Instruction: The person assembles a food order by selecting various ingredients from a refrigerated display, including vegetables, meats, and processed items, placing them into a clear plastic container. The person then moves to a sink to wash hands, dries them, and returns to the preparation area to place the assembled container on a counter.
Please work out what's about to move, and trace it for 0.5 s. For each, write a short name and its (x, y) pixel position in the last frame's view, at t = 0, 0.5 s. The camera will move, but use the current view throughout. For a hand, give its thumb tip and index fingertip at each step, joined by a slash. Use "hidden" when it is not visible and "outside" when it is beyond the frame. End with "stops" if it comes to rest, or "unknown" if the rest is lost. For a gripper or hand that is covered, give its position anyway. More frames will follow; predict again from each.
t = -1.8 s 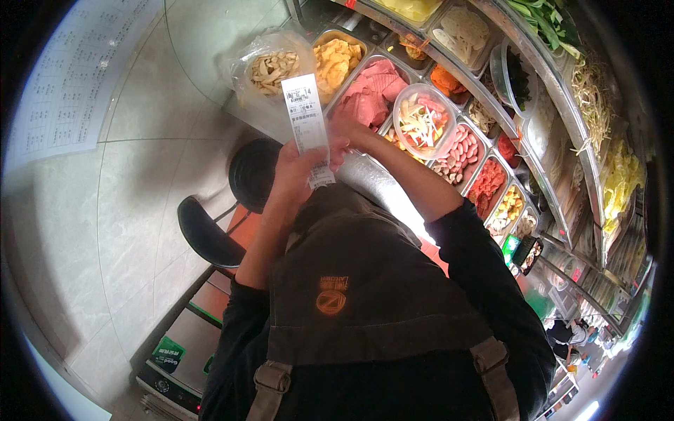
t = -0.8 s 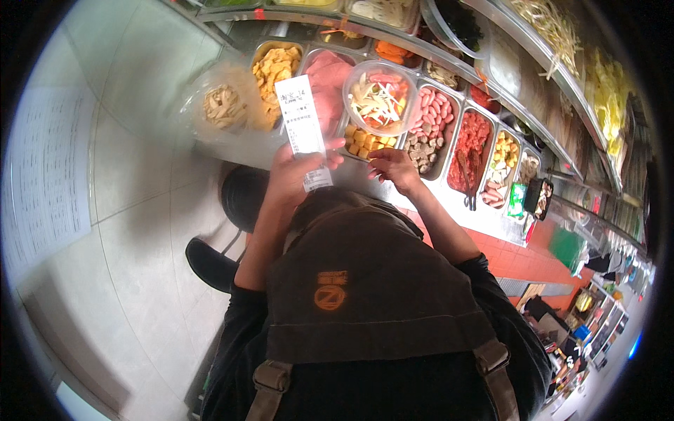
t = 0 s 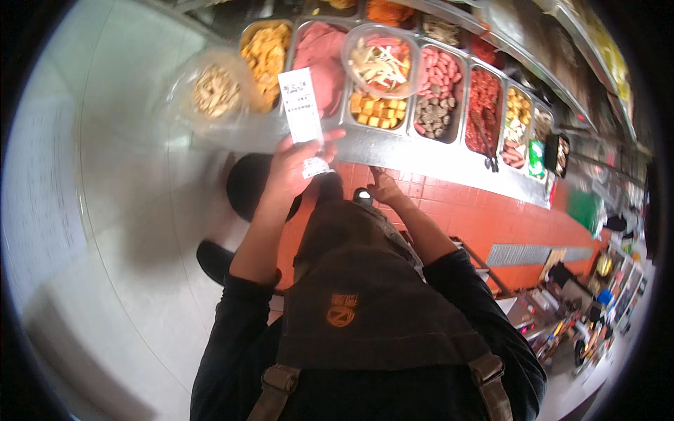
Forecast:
white paper order receipt: (303, 118) (292, 175)
left hand: (318, 143)/(323, 116) (309, 191)/(305, 168)
right hand: (369, 186)/(372, 165) (344, 169)/(345, 148)

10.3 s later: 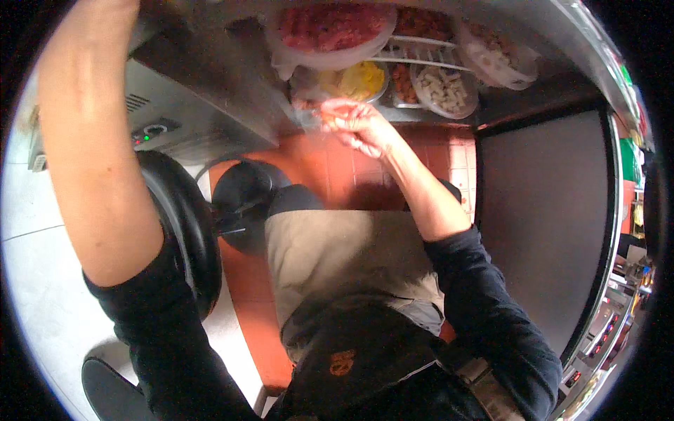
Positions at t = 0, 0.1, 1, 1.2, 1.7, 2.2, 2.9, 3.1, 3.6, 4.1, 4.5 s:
small reddish food pieces: (331, 118) (346, 128) hidden hidden hidden hidden hidden hidden hidden hidden hidden
right hand: (335, 119)/(325, 105) (345, 133)/(334, 114) unknown

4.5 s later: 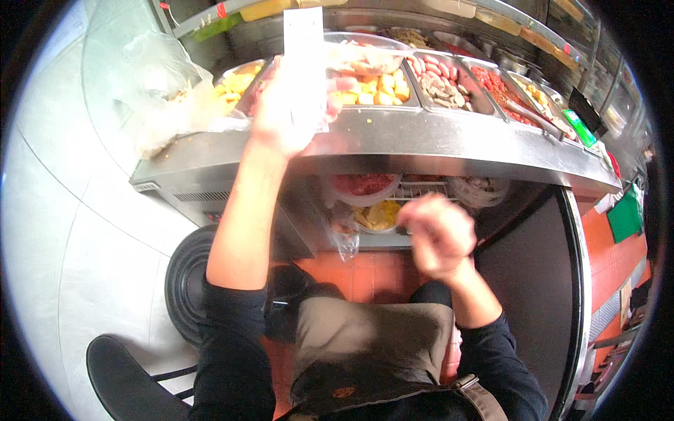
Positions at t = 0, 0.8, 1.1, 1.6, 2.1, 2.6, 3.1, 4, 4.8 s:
white paper order receipt: (305, 68) (298, 74) (287, 94) (236, 84) (174, 20) (210, 6) outside (236, 16) outside
stainless steel refrigerator door: (537, 284) (537, 284) (537, 284) (538, 310) outside hidden hidden hidden hidden
left hand: (281, 57)/(334, 63) (269, 73)/(323, 80) (264, 84)/(310, 99) (198, 71)/(281, 89) (127, 30)/(232, 12) (179, 3)/(257, 3) outside (219, 14)/(264, 16) outside
right hand: (418, 214)/(410, 213) (377, 337)/(375, 329) (560, 316)/(571, 289) (514, 365)/(528, 353) (491, 387)/(501, 354) (501, 324)/(505, 297) (491, 178)/(484, 183) (377, 118)/(384, 130) (380, 130)/(384, 137)

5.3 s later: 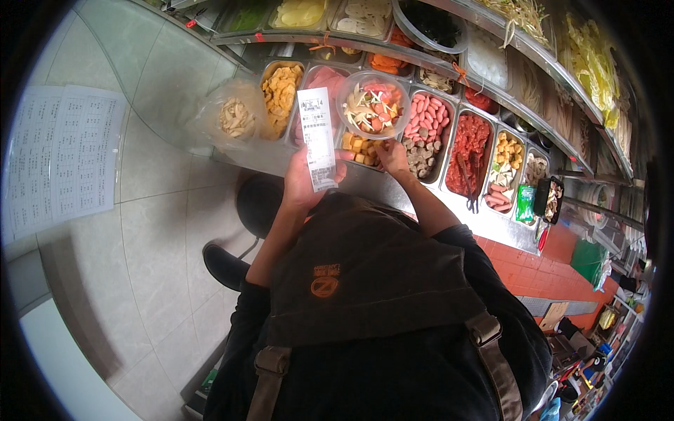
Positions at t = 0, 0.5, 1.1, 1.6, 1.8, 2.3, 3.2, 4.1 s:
white paper order receipt: (318, 139) (318, 138) (311, 142) (310, 121) (334, 97) (468, 215) (541, 326) (512, 386)
clear round plastic bowl of mixed ingredients: (373, 105) (373, 105) (373, 105) (376, 109) (408, 131) (471, 275) (509, 364) (499, 383)
handful of yellow fish tofu cubes: (378, 152) (378, 151) (378, 127) hidden hidden hidden hidden hidden
left hand: (306, 141)/(335, 132) (305, 140)/(335, 132) (300, 144)/(325, 137) (297, 120)/(325, 118) (329, 116)/(341, 105) (460, 234)/(461, 222) (540, 327)/(533, 327) (516, 381)/(509, 385)
right hand: (377, 148)/(379, 147) (376, 147)/(376, 148) (380, 134)/(381, 129) (385, 137)/(380, 140) (417, 167)/(407, 172) (446, 294)/(440, 290) (489, 367)/(488, 363) (492, 377)/(495, 374)

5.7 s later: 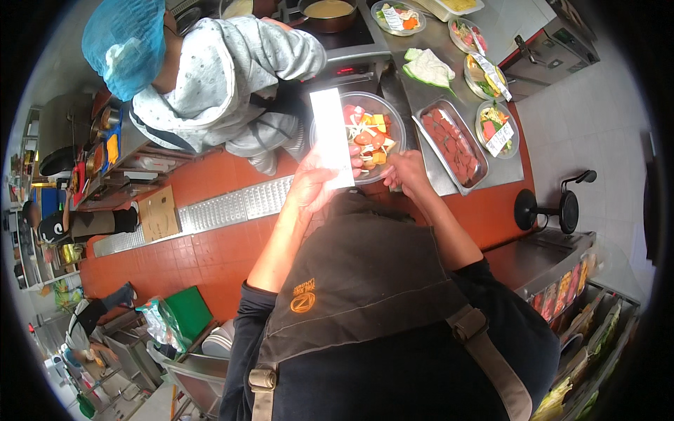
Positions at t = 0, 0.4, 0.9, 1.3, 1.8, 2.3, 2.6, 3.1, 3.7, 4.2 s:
white paper order receipt: (332, 138) (337, 134) (336, 133) (333, 130) (333, 130) (344, 128) (351, 120) (378, 69) (407, 56) (404, 62)
clear round plastic bowl of mixed ingredients: (359, 138) (362, 137) (361, 135) (358, 134) (355, 135) (354, 133) (362, 122) (384, 74) (412, 64) (408, 67)
left hand: (339, 171)/(342, 136) (343, 168)/(346, 133) (342, 165)/(345, 132) (340, 161)/(341, 129) (341, 160)/(341, 130) (345, 157)/(325, 133) (344, 151)/(329, 124) (315, 173)/(302, 154) (310, 182)/(299, 166) (322, 178)/(312, 165)
right hand: (390, 160)/(388, 168) (394, 159)/(391, 168) (393, 159)/(390, 168) (390, 156)/(387, 166) (388, 156)/(386, 165) (386, 155)/(383, 165) (392, 148)/(390, 156) (396, 94)/(392, 96) (420, 82)/(417, 82) (422, 89)/(422, 90)

